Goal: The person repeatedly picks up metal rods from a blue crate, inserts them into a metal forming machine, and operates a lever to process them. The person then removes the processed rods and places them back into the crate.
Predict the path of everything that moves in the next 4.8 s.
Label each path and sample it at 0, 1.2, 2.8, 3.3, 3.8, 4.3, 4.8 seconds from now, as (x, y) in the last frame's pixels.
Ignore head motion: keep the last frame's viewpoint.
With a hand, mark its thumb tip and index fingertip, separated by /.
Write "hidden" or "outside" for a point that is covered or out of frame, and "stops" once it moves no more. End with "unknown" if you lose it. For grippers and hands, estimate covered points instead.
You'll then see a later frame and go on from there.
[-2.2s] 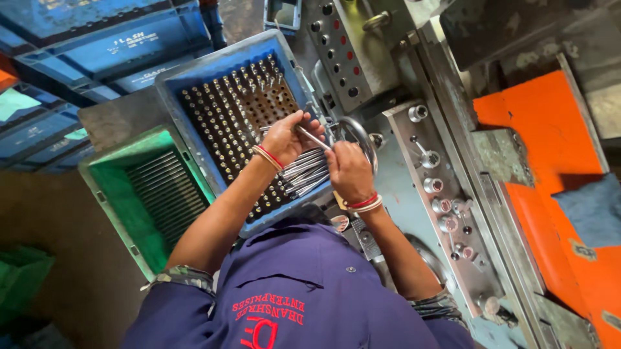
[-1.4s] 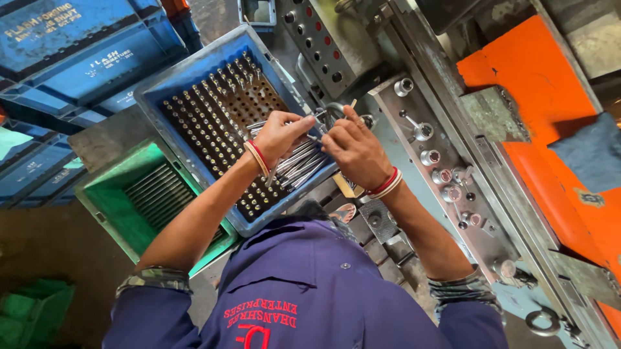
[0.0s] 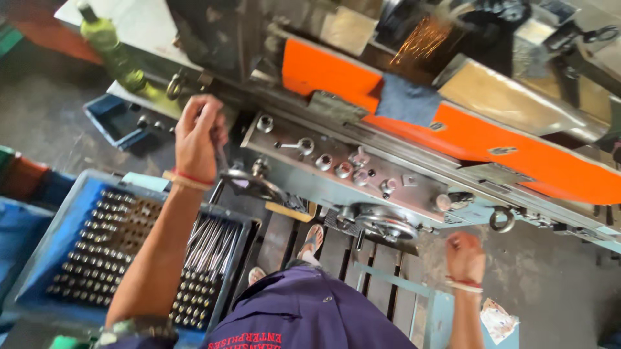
steel rod: (220, 153) hidden hidden (411, 87) (423, 81) (436, 63) (430, 67)
machine lever: (594, 70) (605, 107) hidden (604, 101) (603, 109) (605, 116) (605, 116)
left hand: (212, 107)/(215, 109) (450, 68)/(444, 77) (441, 69)/(437, 65) (446, 37)/(444, 40) (436, 30)/(436, 39) (438, 6)/(440, 19) (436, 8)/(436, 22)
right hand: (449, 240)/(450, 237) outside unknown

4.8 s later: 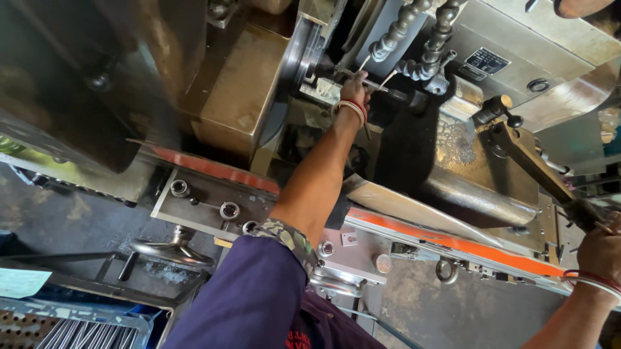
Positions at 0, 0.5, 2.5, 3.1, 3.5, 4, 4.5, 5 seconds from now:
steel rod: (365, 120) (368, 116) (369, 76) hidden hidden hidden hidden hidden
steel rod: (371, 83) (371, 85) (351, 97) (117, 137) (66, 250) (30, 281) outside outside
small metal driving clamp: (340, 72) (340, 72) (332, 97) outside outside (13, 322) hidden hidden
small metal wrench: hidden hidden hidden hidden (120, 246) (81, 283) (87, 314) hidden
left hand: (367, 60)/(368, 73) (354, 52)/(375, 65) (386, 119)/(373, 107) (116, 141)/(107, 128) (64, 230)/(83, 246) (81, 254)/(98, 261) outside/(16, 320) outside
right hand: (614, 225)/(604, 231) (609, 225)/(608, 232) (586, 278)/(595, 268) (192, 222)/(190, 192) (119, 247)/(126, 254) (76, 281)/(99, 277) (105, 312)/(100, 308) (152, 317)/(148, 316)

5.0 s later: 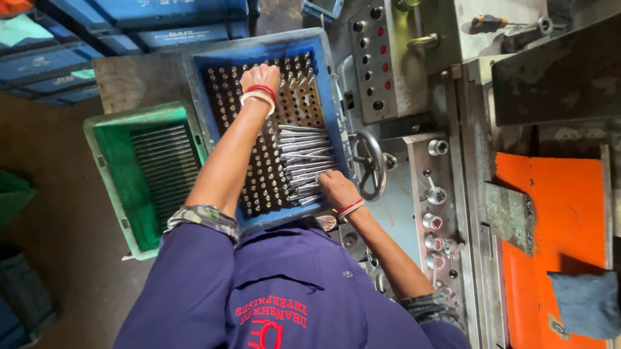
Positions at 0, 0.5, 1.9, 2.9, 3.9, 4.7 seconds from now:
steel rod: hidden (312, 182) (338, 143) (304, 184) (320, 153) (306, 146)
small metal driving clamp: hidden hidden (339, 141) (345, 144) (322, 126) (306, 122)
left hand: (271, 70)/(271, 74) (272, 72)/(272, 74) (362, 134)/(350, 137) (362, 138)/(349, 153) (339, 111)/(338, 109) (321, 105)/(319, 104)
right hand: (323, 182)/(320, 179) (326, 187)/(327, 183) (366, 181)/(366, 184) (365, 180)/(367, 177) (314, 329)/(326, 347) (396, 341)/(412, 339)

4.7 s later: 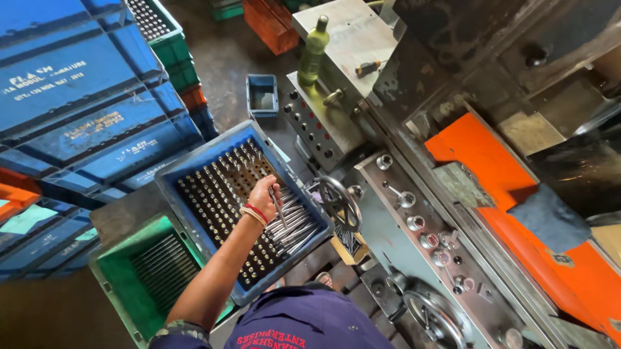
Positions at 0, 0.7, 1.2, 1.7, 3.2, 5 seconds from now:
steel rod: hidden hidden hidden hidden (598, 171) (580, 177)
steel rod: (278, 207) (377, 134) (549, 166) hidden (576, 205) (596, 176)
small metal driving clamp: hidden hidden hidden hidden (571, 149) (548, 160)
small metal driving clamp: (270, 189) (389, 94) (575, 132) hidden hidden (575, 149)
left hand: (275, 171)/(273, 171) (403, 95)/(407, 98) (602, 129)/(598, 128) (588, 196)/(582, 195) (607, 154)/(603, 168) (584, 149)/(577, 147)
right hand: (431, 348)/(442, 337) outside outside outside outside outside

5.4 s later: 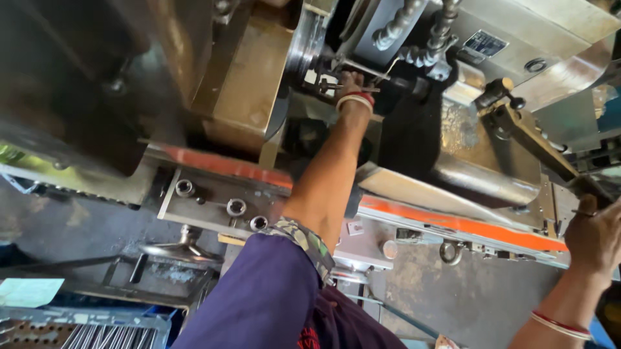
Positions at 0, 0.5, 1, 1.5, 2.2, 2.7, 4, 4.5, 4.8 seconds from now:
steel rod: (357, 88) (337, 77) (89, 239) (52, 298) outside outside hidden hidden hidden
steel rod: hidden hidden hidden hidden hidden (125, 325) (60, 335) outside outside
small metal driving clamp: (324, 85) (330, 77) (81, 240) (52, 295) outside hidden (61, 332) (86, 321) outside
small metal wrench: hidden hidden (184, 231) (86, 277) (95, 331) hidden (102, 331) (104, 314) (101, 348)
left hand: (347, 55)/(352, 53) (361, 90)/(353, 76) (86, 226)/(101, 236) (45, 275)/(64, 283) outside/(6, 346) outside (67, 317)/(72, 316) (100, 312)/(117, 317) (72, 331)/(92, 339)
right hand: (597, 203)/(604, 208) (252, 232)/(248, 209) (177, 232)/(181, 224) (88, 265)/(103, 280) (114, 323)/(105, 319) (149, 311)/(141, 313) (119, 343)/(131, 333) (122, 345)/(107, 343) outside

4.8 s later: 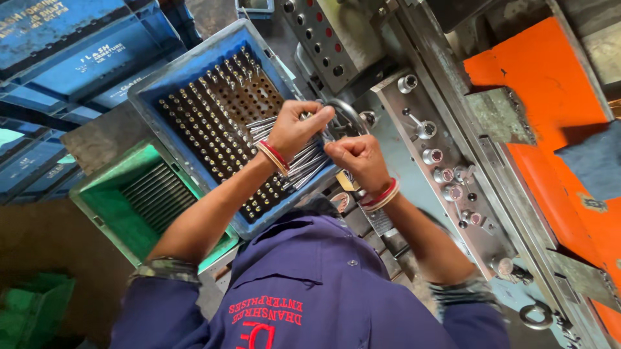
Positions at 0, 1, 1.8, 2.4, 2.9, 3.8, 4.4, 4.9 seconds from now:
steel rod: (289, 155) (253, 154) (226, 189) (243, 165) (221, 133) (578, 67) (603, 141) (588, 143)
small metal driving clamp: (307, 115) (227, 115) (195, 182) (214, 152) (194, 116) outside hidden hidden
small metal wrench: (328, 136) (421, 243) (434, 268) (417, 263) (397, 238) hidden hidden hidden
left hand: (328, 108)/(322, 126) (218, 102)/(222, 99) (178, 167)/(180, 158) (203, 134)/(205, 130) (183, 95)/(186, 93) outside outside outside
right hand: (327, 147)/(333, 162) (411, 236)/(415, 242) (425, 262)/(430, 268) (410, 258)/(413, 260) (386, 233)/(393, 238) outside outside outside

